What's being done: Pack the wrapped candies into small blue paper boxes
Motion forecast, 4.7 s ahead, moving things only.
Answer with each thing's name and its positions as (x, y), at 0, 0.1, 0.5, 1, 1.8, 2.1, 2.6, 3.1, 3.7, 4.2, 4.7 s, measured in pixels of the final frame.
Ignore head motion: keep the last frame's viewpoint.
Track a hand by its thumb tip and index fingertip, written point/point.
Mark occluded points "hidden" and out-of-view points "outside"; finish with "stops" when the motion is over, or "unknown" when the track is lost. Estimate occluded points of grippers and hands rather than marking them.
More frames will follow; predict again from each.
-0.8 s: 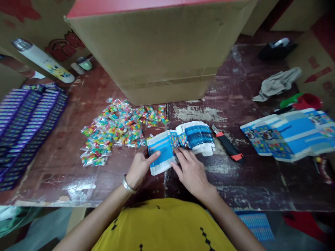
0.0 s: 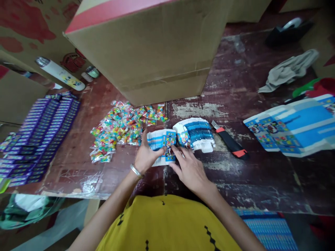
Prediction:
stack of flat blue paper boxes: (162, 147) (161, 148) (151, 154) (163, 159) (159, 151) (161, 153) (168, 151) (171, 162) (166, 161) (157, 167) (136, 179)
left hand: (167, 148)/(148, 130) (166, 148)/(148, 130) (153, 155)/(141, 130) unknown
right hand: (172, 163)/(172, 146) (173, 163)/(172, 146) (178, 161)/(177, 147) (162, 164)/(165, 152) (171, 152)/(175, 135) (191, 139)/(190, 129) (179, 129)/(175, 127) (181, 152)/(176, 135) (146, 151)/(146, 145) (135, 150)/(140, 151) (107, 175)/(109, 161)

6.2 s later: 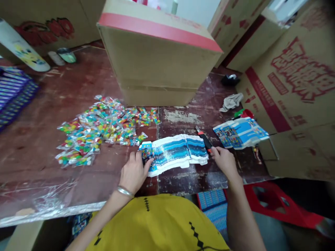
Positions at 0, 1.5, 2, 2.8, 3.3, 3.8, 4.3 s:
stack of flat blue paper boxes: (174, 153) (163, 154) (165, 154) (172, 150) (181, 152) (193, 152) (189, 151)
left hand: (151, 159)/(142, 155) (158, 160)/(152, 159) (158, 159)/(154, 143) (166, 167)/(159, 147) (167, 155)/(170, 144) (200, 129)/(197, 142) (194, 136)/(195, 138)
right hand: (213, 149)/(212, 153) (168, 156)/(174, 144) (181, 161)/(173, 154) (188, 155)/(186, 154) (193, 161)/(191, 156) (199, 164)/(197, 156) (191, 161)/(187, 151)

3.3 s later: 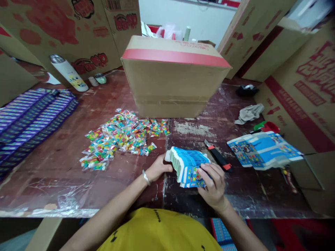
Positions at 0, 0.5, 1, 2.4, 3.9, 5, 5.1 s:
stack of flat blue paper boxes: (188, 167) (203, 168) (198, 166) (190, 170) (190, 170) (193, 170) (193, 170)
left hand: (173, 169)/(178, 156) (210, 143)/(208, 157) (204, 150)/(205, 152) (173, 187)/(168, 169) (156, 174)/(161, 165) (174, 176)/(175, 160) (174, 176)/(175, 160)
right hand: (202, 177)/(198, 172) (209, 183)/(206, 173) (199, 177)/(194, 166) (210, 159)/(212, 157) (213, 162)/(216, 155) (209, 161)/(207, 158) (208, 161)/(205, 160)

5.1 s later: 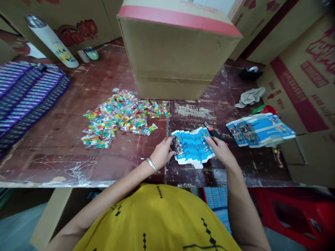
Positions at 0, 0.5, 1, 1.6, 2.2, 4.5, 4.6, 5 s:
left hand: (174, 153)/(176, 138) (175, 151)/(175, 133) (183, 145)/(171, 130) (166, 147)/(166, 142) (164, 149)/(164, 145) (182, 149)/(181, 143) (181, 149)/(180, 145) (187, 145)/(187, 143)
right hand: (207, 139)/(204, 139) (209, 138)/(204, 139) (210, 137)/(207, 136) (210, 137)/(208, 136) (210, 137)/(208, 136) (198, 140)/(195, 140) (196, 140)/(194, 140) (198, 142)/(205, 137)

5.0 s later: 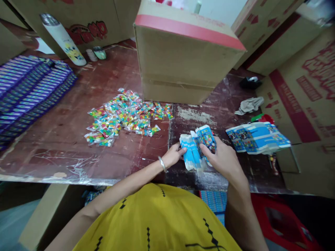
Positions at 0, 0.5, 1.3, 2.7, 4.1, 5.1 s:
stack of flat blue paper boxes: (197, 148) (189, 149) (188, 151) (182, 153) (181, 151) (183, 149)
left hand: (189, 147)/(189, 146) (180, 142)/(179, 142) (187, 153)/(184, 146) (171, 153)/(166, 141) (162, 156)/(160, 144) (162, 151)/(160, 140)
right hand: (201, 145)/(207, 141) (185, 152)/(201, 135) (201, 156)/(194, 148) (205, 149)/(205, 144) (159, 146)/(160, 154) (202, 150)/(206, 138)

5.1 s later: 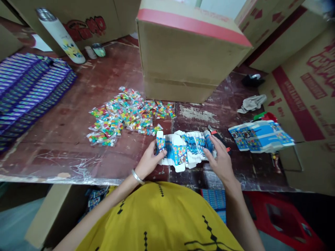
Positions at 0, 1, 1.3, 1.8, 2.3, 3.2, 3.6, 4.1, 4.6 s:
stack of flat blue paper boxes: (186, 149) (189, 150) (189, 150) (189, 150) (183, 149) (186, 149) (188, 149) (193, 148) (189, 150)
left hand: (166, 151)/(163, 140) (148, 153)/(144, 138) (141, 148)/(143, 146) (149, 149)/(149, 148) (154, 150)/(150, 151) (162, 149)/(161, 145) (170, 146)/(168, 146) (180, 151)/(170, 143) (166, 159)/(176, 154)
right hand: (206, 150)/(209, 137) (151, 141)/(151, 131) (154, 137)/(154, 130) (159, 140)/(159, 124) (192, 146)/(190, 150) (184, 152)/(184, 139) (180, 155)/(178, 146) (185, 153)/(183, 144) (177, 160)/(179, 143)

